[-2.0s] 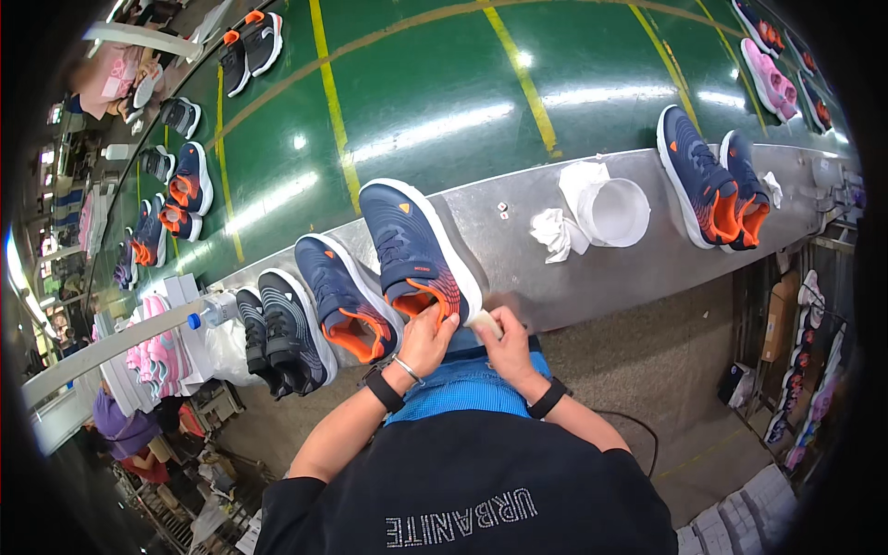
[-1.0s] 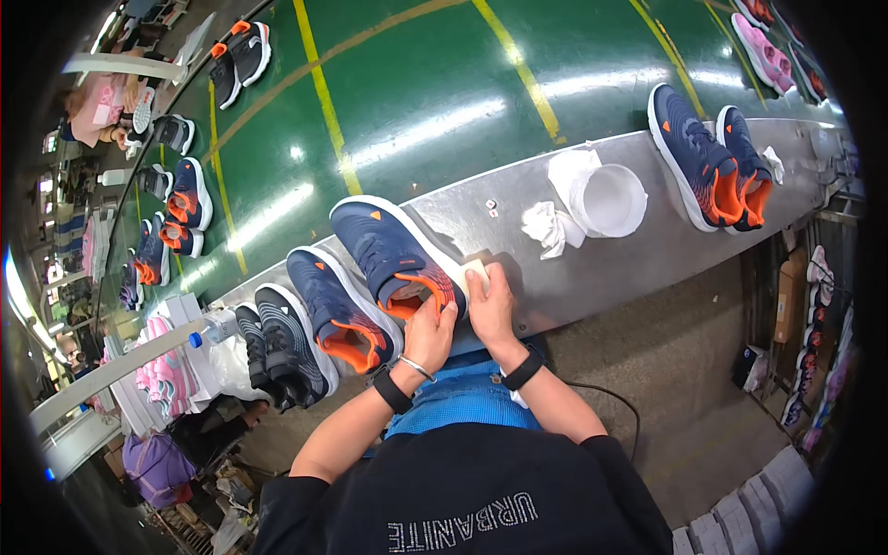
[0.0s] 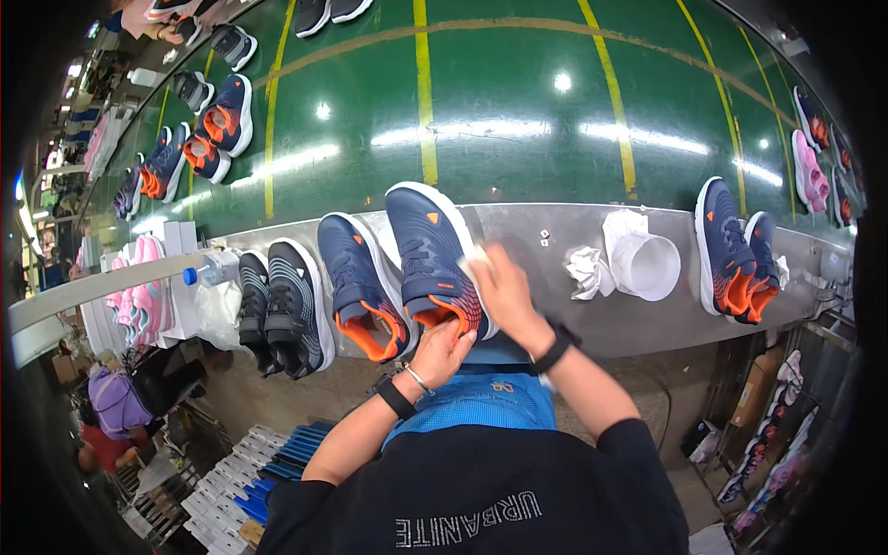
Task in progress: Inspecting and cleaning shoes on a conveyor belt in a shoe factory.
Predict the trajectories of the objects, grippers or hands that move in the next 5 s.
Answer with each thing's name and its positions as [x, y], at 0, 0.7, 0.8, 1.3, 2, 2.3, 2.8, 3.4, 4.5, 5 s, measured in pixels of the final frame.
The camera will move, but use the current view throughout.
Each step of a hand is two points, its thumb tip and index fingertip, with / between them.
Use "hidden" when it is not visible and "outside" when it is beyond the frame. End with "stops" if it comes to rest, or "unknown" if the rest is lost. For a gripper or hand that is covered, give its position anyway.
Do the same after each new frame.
beige eraser block: [473, 259] [503, 315] [511, 296] [509, 298] [510, 289] [504, 305] [522, 282] stops
crumpled white cloth: [588, 272] [588, 272] [588, 272] [588, 272] [588, 272] [588, 272] [588, 272] [660, 271] [500, 315] [504, 304]
left hand: [472, 333]/[464, 332] [484, 320]/[475, 320] [487, 316]/[477, 316] [484, 313]/[474, 312] [484, 311]/[474, 310] [483, 310]/[472, 306] [482, 313]/[472, 306] [476, 322]/[469, 315] [477, 320]/[470, 317] [487, 318]/[478, 314]
right hand: [475, 261]/[484, 261] [497, 316]/[500, 322] [505, 297]/[509, 303] [502, 297]/[504, 305] [505, 291]/[509, 296] [502, 302]/[505, 304] [527, 287]/[536, 269] [657, 279]/[661, 267] [500, 320]/[501, 311] [507, 310]/[506, 299]

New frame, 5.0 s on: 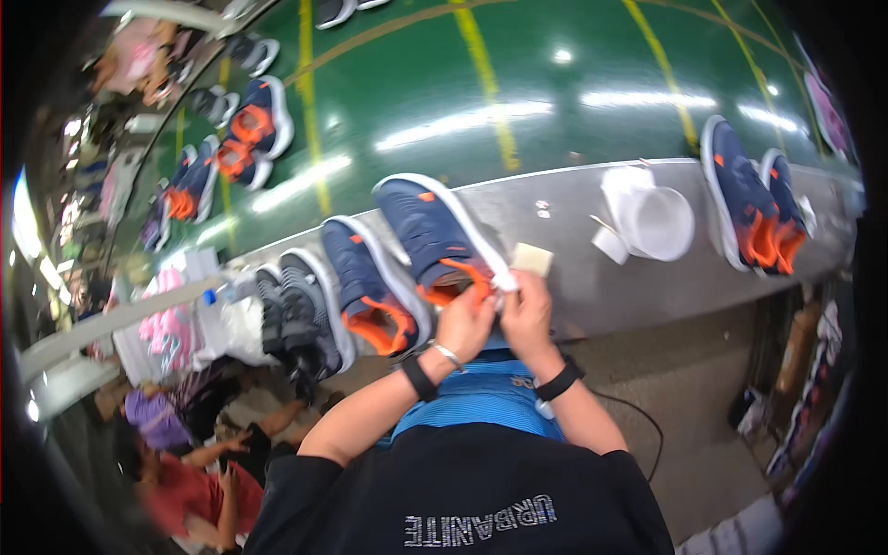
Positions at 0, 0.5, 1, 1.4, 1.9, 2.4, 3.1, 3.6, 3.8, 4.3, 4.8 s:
navy and orange sneaker: [437, 239] [435, 239] [436, 238] [436, 260] [436, 245] [450, 248] [386, 259] [447, 111] outside stops
navy and orange sneaker: [372, 284] [372, 284] [374, 278] [372, 279] [382, 255] [397, 251] [413, 248] [427, 147] [551, 17] outside outside
navy and orange sneaker: [243, 162] [243, 162] [243, 162] [243, 162] [243, 162] [243, 162] [243, 162] [243, 162] [243, 162] [252, 153] [328, 262]
navy and orange sneaker: [262, 118] [262, 118] [262, 118] [262, 118] [262, 118] [262, 118] [262, 118] [262, 118] [262, 118] [282, 121] [369, 253]
crumpled white cloth: [505, 282] [565, 254] [534, 243] stops
left hand: [492, 298]/[484, 296] [492, 344]/[478, 308] [394, 325]/[390, 305] [381, 328]/[392, 308] [385, 300]/[395, 280] [394, 295]/[396, 268] [415, 296]/[404, 272] [339, 226]/[329, 200] [297, 168]/[278, 143] [312, 161]/[296, 150] [397, 346]/[394, 314]
right hand: [510, 287]/[508, 276] [564, 258]/[572, 239] [495, 257]/[487, 232] [489, 295]/[477, 270] [481, 280]/[475, 258] [490, 280]/[482, 267] [450, 307]/[456, 271] [468, 214]/[474, 172] [581, 75]/[589, 46] unknown

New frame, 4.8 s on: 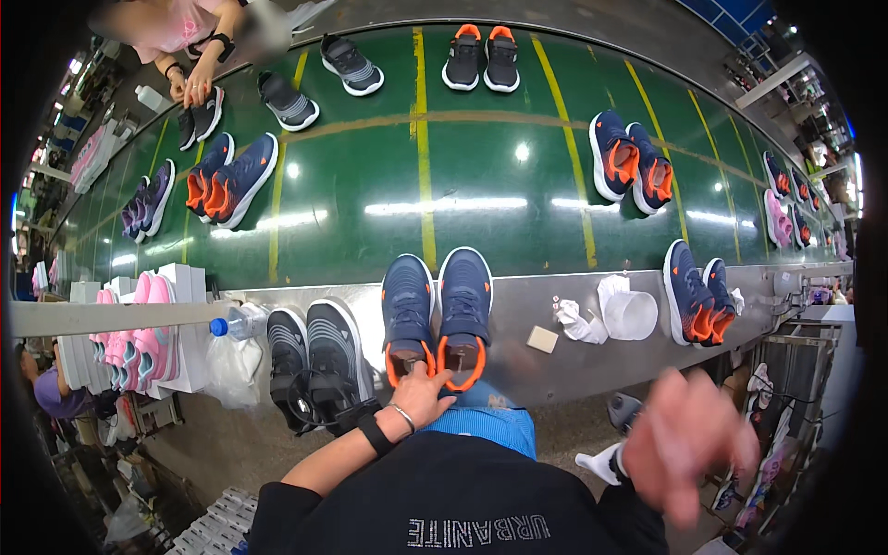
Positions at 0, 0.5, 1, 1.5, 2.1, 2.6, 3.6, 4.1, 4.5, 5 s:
navy and orange sneaker: [408, 316] [399, 323] [402, 355] [402, 350] [404, 353] [403, 355] [403, 335] [401, 339] [395, 331] [396, 311]
navy and orange sneaker: [463, 315] [452, 317] [472, 337] [471, 333] [486, 337] [493, 344] [460, 325] [476, 326] [482, 323] [489, 302]
left hand: [450, 402]/[448, 373] [398, 356]/[390, 340] [397, 412]/[398, 372] [395, 394]/[395, 370] [388, 373]/[395, 361] [393, 387]/[374, 352] [399, 373]/[368, 346] [370, 344]/[382, 344] [358, 331]/[377, 333] [360, 300]/[386, 302]
right hand: [660, 518]/[712, 441] [465, 353]/[483, 316] [492, 371]/[479, 350] [499, 365]/[484, 346] [512, 362]/[504, 335] [521, 367]/[524, 330] [485, 358]/[506, 316] [503, 318]/[490, 315] [515, 300]/[492, 316] [528, 280]/[492, 283]

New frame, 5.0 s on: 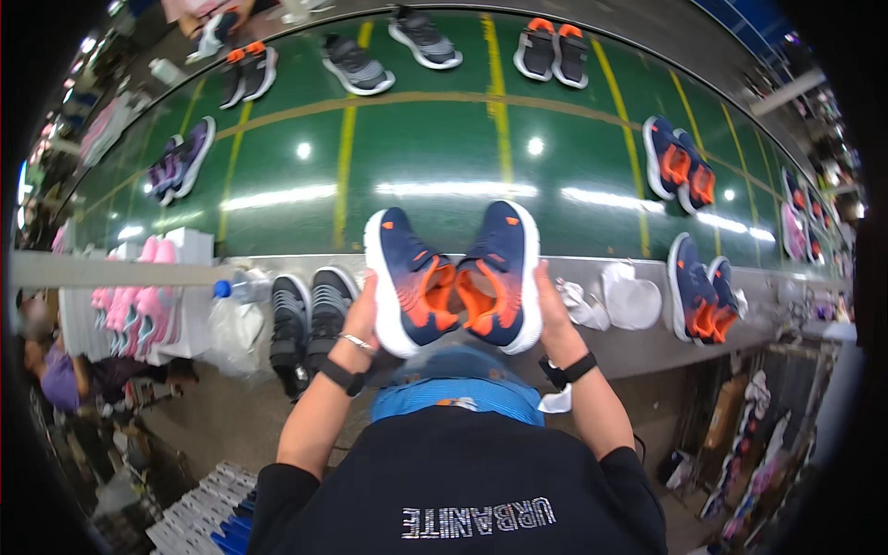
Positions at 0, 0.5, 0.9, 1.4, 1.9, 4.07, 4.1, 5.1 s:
navy and orange sneaker: [408, 282] [412, 289] [414, 279] [423, 285] [433, 294] [421, 292] [421, 293] [571, 151]
navy and orange sneaker: [502, 277] [486, 279] [474, 275] [508, 284] [505, 293] [474, 281] [475, 283] [617, 144]
black striped sneaker: [330, 316] [330, 316] [330, 316] [330, 316] [330, 316] [330, 316] [330, 316] [340, 334]
left hand: [372, 269]/[398, 273] [381, 278]/[410, 274] [412, 309]/[406, 301] [414, 302]/[435, 291] [431, 305]/[450, 298] [404, 334]/[400, 312] [405, 335]/[402, 313] [351, 409]/[338, 388]
right hand: [542, 260]/[506, 260] [521, 266]/[492, 261] [487, 308]/[500, 284] [501, 308]/[494, 293] [497, 308]/[490, 294] [481, 333]/[490, 302] [475, 343]/[478, 311] [597, 185]/[596, 155]

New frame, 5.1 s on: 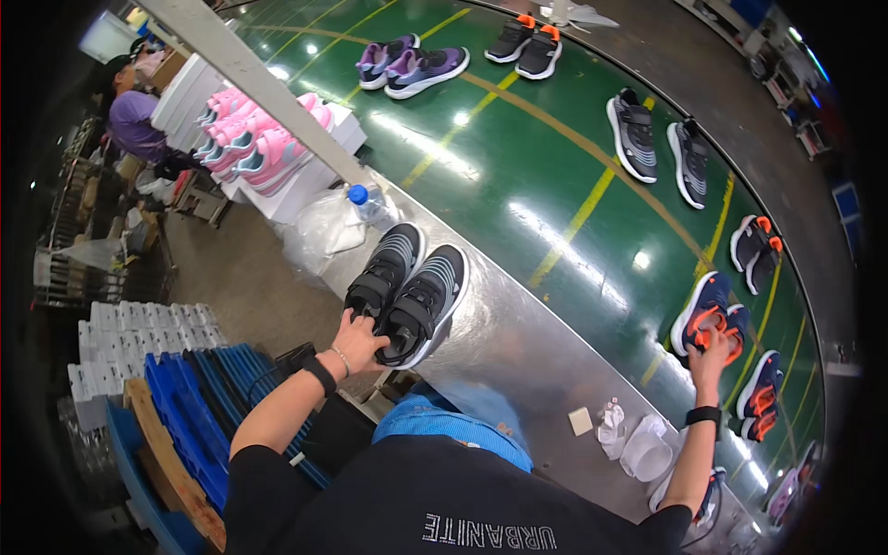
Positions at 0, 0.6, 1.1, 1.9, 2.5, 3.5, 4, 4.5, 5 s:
black striped sneaker: [384, 275] [487, 301] [485, 316] [490, 315] [472, 313] [427, 353] [432, 362] stops
black striped sneaker: [423, 305] [524, 339] [544, 346] [543, 350] [536, 345] [535, 330] stops
crumpled white cloth: [612, 429] [612, 429] [612, 429] [612, 429] [612, 429] [510, 352] [479, 311] [472, 321] [478, 310]
left hand: [383, 370]/[387, 346] [459, 342]/[457, 305] [462, 322]/[476, 324] [479, 312]/[493, 323] [468, 319]/[482, 338] [430, 350]/[447, 375] [436, 385]/[451, 365] [442, 372]/[456, 353] [436, 362]/[453, 354]
right hand: [693, 348]/[709, 325] [508, 377]/[540, 358] [533, 377]/[532, 363] [535, 371]/[527, 360] [531, 376]/[533, 363] [509, 355]/[513, 345] [478, 308]/[481, 306] [475, 317]/[475, 312] [481, 309]/[480, 303]

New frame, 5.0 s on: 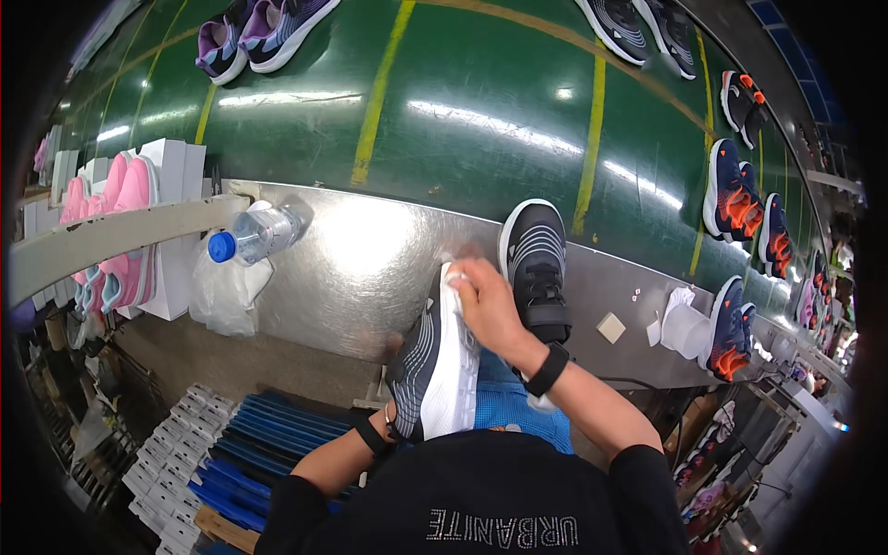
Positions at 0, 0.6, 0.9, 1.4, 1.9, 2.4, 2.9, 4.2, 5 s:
black striped sneaker: [436, 359] [430, 352] [417, 350] [416, 364] [409, 358] [404, 367] [395, 369] [469, 436] [477, 449]
crumpled white cloth: [455, 277] [466, 262] [515, 288] [483, 312] [485, 325] [489, 332] [544, 358] [516, 375] [419, 375]
left hand: [439, 355]/[450, 331] [443, 349]/[454, 327] [419, 324]/[431, 300] [418, 343]/[432, 318] [411, 346]/[424, 322] [400, 354]/[413, 330] [365, 366]/[369, 332] [424, 450]/[433, 449] [435, 461]/[444, 459]
right hand: [461, 281]/[455, 273] [463, 263]/[462, 257] [520, 281]/[510, 273] [478, 288]/[465, 289] [470, 300]/[465, 296] [457, 317]/[460, 307] [576, 304]/[557, 300] [502, 332]/[490, 326] [421, 373]/[411, 358]

